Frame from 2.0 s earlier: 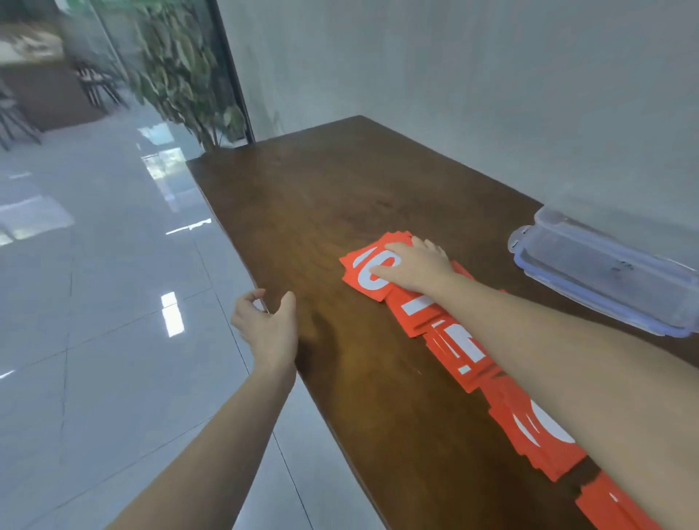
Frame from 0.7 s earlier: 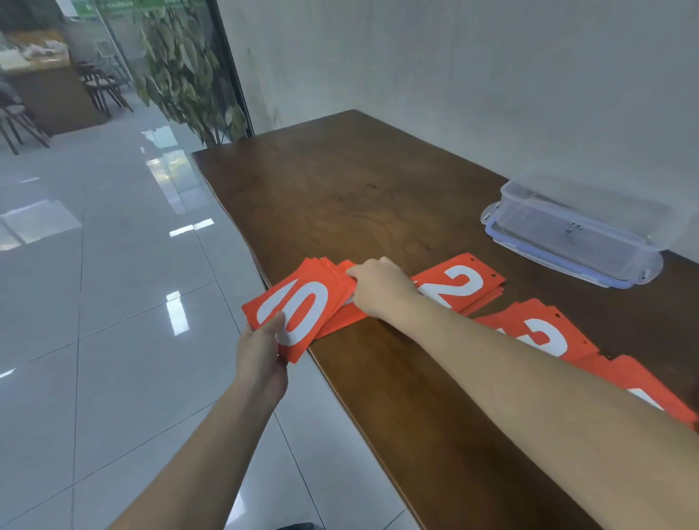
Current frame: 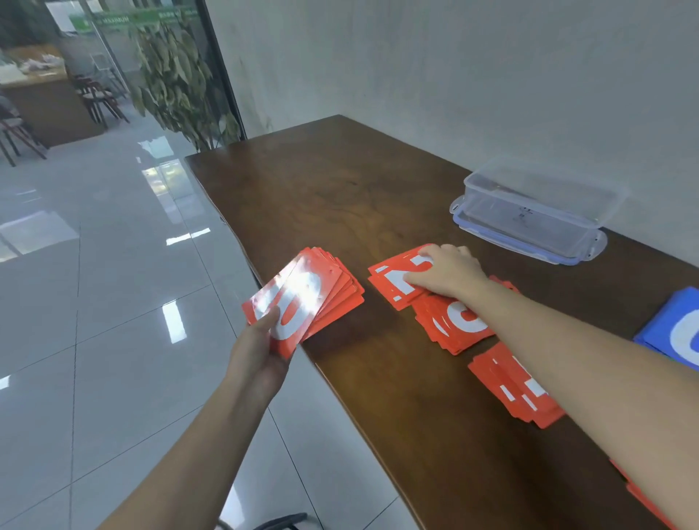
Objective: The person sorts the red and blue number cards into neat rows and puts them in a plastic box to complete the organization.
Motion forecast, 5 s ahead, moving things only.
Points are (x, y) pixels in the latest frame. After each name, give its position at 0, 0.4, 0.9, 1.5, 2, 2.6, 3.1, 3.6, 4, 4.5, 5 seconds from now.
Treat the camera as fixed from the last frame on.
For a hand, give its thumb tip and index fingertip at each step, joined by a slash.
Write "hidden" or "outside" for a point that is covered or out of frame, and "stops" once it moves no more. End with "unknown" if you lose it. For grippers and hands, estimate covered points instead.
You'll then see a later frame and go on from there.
stack of red number cards with 0 on top: (299, 299) (302, 334) (317, 342) (330, 396) (347, 395) (367, 425) (391, 481) outside outside outside outside
pile of red number 2 cards: (406, 274) (358, 317) hidden hidden hidden hidden hidden hidden hidden hidden hidden
pile of red number 3 cards: (463, 317) (463, 317) (463, 318) (398, 387) (418, 388) (451, 415) hidden hidden hidden hidden hidden
pile of red number 4 cards: (521, 384) (521, 384) (521, 384) (521, 384) (537, 377) (463, 425) hidden hidden hidden hidden hidden
pile of red number 5 cards: (642, 494) (642, 494) (642, 494) (642, 494) (642, 494) (642, 494) (642, 494) (640, 469) outside hidden hidden
left hand: (286, 307)/(284, 299) (297, 336)/(283, 326) (302, 347)/(293, 338) (322, 398)/(305, 383) (332, 402)/(319, 389) (354, 434)/(356, 419) (364, 484)/(369, 463) outside/(419, 529) outside outside outside
right hand: (405, 274)/(421, 253) (377, 313)/(361, 313) (460, 297)/(472, 268) (425, 379)/(397, 361) (518, 346)/(522, 311) (478, 407)/(475, 375) (613, 454)/(595, 405) (664, 492)/(678, 447) outside outside outside

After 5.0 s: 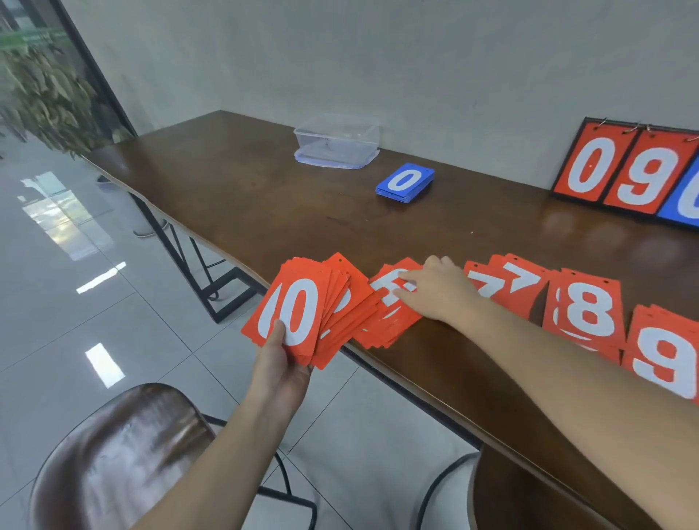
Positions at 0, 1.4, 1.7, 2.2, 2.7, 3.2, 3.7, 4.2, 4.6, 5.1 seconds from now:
stack of red number cards with 0 on top: (298, 310) (337, 346) (352, 352) (384, 354) (412, 382) (433, 402) (474, 413) (470, 436) (482, 435) (458, 429)
pile of red number 7 cards: (506, 284) (426, 340) (428, 347) hidden hidden hidden hidden hidden hidden hidden
pile of red number 8 cards: (585, 313) (585, 313) (585, 313) (567, 304) (489, 331) (492, 359) (540, 365) (413, 353) (407, 351) (406, 328)
pile of red number 9 cards: (664, 356) (664, 356) (664, 356) (664, 356) (664, 356) (664, 356) (617, 377) (550, 401) (546, 416) hidden
left hand: (283, 315)/(296, 316) (317, 348)/(326, 340) (333, 352)/(341, 341) (365, 357)/(372, 353) (399, 390)/(403, 385) (418, 408)/(412, 398) (462, 423)/(466, 420) (454, 437)/(447, 419) (475, 436)/(454, 411) (451, 423)/(433, 397)
right hand: (395, 287)/(399, 272) (448, 332)/(437, 323) (461, 349)/(432, 314) (570, 312)/(585, 277) (538, 351)/(523, 361) (592, 378)/(555, 332) (647, 390)/(640, 358) (598, 413)/(570, 372) (561, 411)/(547, 382) (472, 339)/(474, 305)

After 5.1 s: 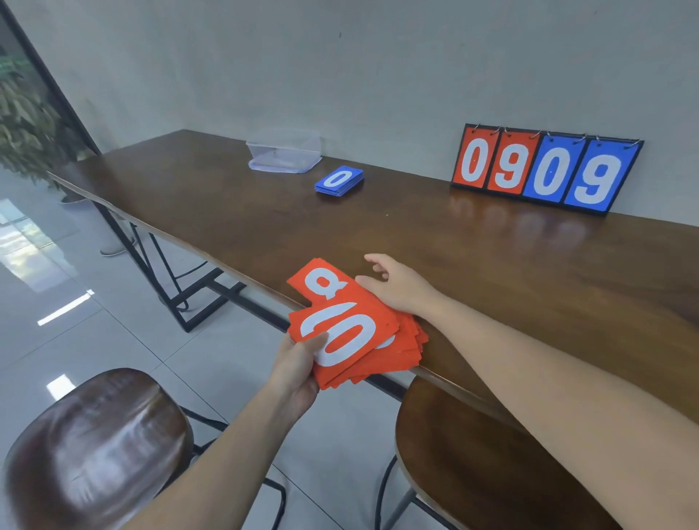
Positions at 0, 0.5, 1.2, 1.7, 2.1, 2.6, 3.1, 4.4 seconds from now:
stack of red number cards with 0 on top: (349, 339) (363, 271) (395, 266) (403, 264) (403, 264) (410, 268) (411, 270) (414, 279)
left hand: (338, 329)/(331, 317) (352, 261)/(336, 248) (384, 265)/(360, 246) (397, 278)/(378, 258) (397, 272)/(376, 251) (399, 275)/(383, 239) (403, 275)/(384, 233) (383, 249)/(382, 247)
right hand: (357, 274)/(366, 256) (386, 212)/(365, 215) (454, 222)/(445, 236) (451, 230)/(450, 240) (426, 234)/(427, 229) (443, 245)/(428, 235) (437, 239)/(442, 243) (448, 250)/(449, 251)

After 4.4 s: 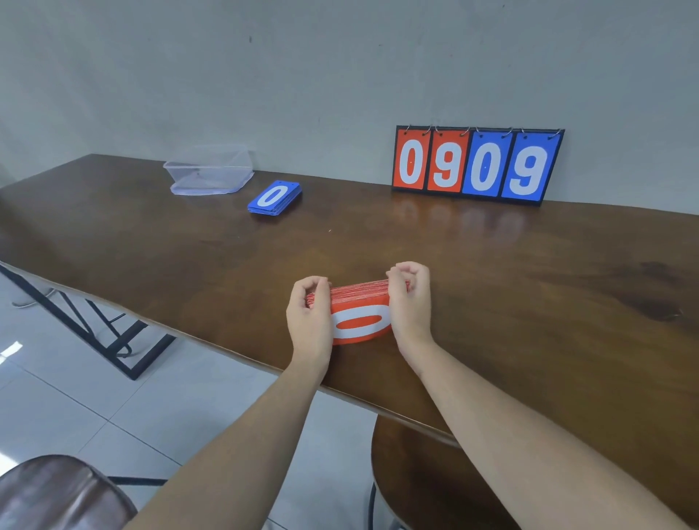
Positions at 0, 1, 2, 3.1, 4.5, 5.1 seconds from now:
stack of red number cards with 0 on top: (359, 314) (267, 259) (311, 201) (288, 188) stops
clear plastic box: (210, 172) (210, 172) (210, 172) (190, 188) (263, 247) (263, 247)
left hand: (323, 279)/(323, 276) (268, 247)/(272, 247) (226, 186)/(229, 183) (145, 175)/(155, 183) (243, 185)/(241, 185) (249, 182)/(259, 186)
right hand: (394, 268)/(396, 268) (295, 210)/(322, 208) (320, 196)/(340, 185) (202, 175)/(213, 183) (257, 178)/(278, 185) (273, 187)/(271, 189)

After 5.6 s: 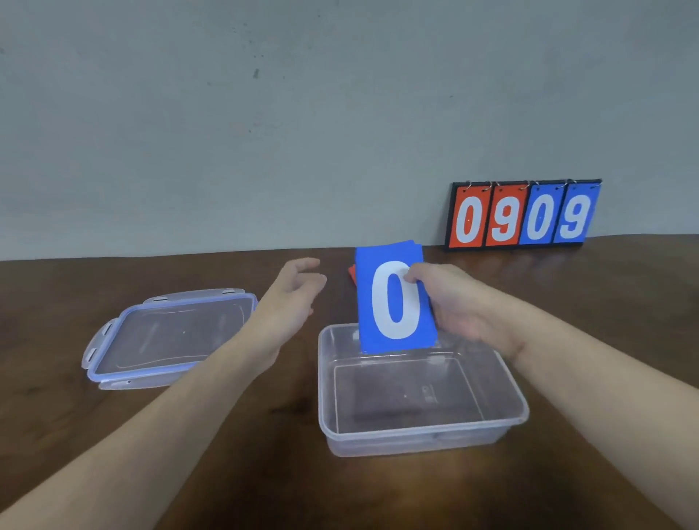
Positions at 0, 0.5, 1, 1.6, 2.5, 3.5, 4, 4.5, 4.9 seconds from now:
stack of red number cards with 0 on top: (353, 273) (353, 273) (353, 273) (379, 285) (380, 269) (465, 386) (467, 400) (462, 407) (462, 407)
stack of blue number cards: (394, 297) (374, 393) stops
left hand: (319, 273)/(319, 258) (338, 315)/(338, 305) (345, 276)/(339, 277) (371, 262)/(377, 269) (363, 253)/(363, 259) (464, 350)/(444, 336) (451, 366)/(452, 369) (194, 333)/(201, 324) (77, 372)/(103, 336)
right hand: (406, 282)/(393, 286) (375, 372)/(384, 378) (404, 267)/(410, 267) (374, 275)/(386, 278) (376, 268)/(385, 256) (474, 342)/(471, 316) (465, 359)/(455, 312) (304, 329)/(284, 321) (268, 317)/(254, 317)

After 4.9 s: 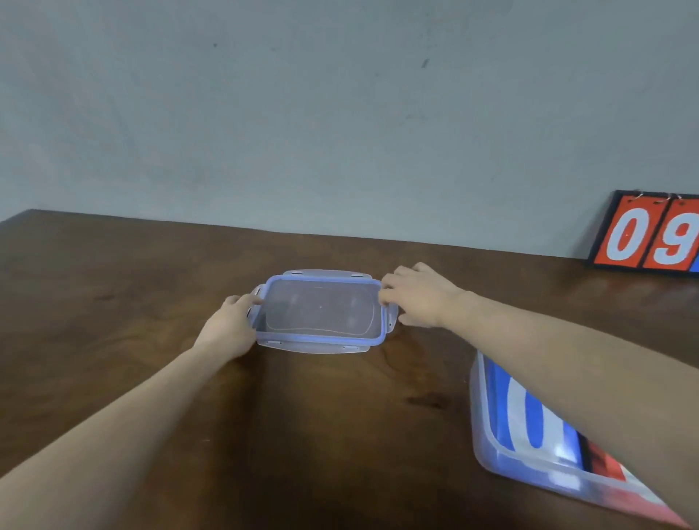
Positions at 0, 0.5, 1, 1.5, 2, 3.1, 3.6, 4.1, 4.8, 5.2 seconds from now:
clear plastic lid with blue rim: (322, 310) (377, 251) (636, 334) (611, 417) (593, 414) (602, 420) (603, 431) (610, 427) (607, 428) (603, 428)
left hand: (242, 326)/(259, 298) (305, 282)/(307, 277) (502, 300)/(505, 296) (541, 392)/(529, 403) (507, 375)/(475, 349) (524, 391)/(485, 351) (509, 399)/(509, 376) (497, 396)/(505, 414) (493, 391)/(500, 410) (491, 387)/(489, 420)
right hand: (402, 307)/(387, 305) (477, 235)/(480, 237) outside outside outside outside outside outside outside outside

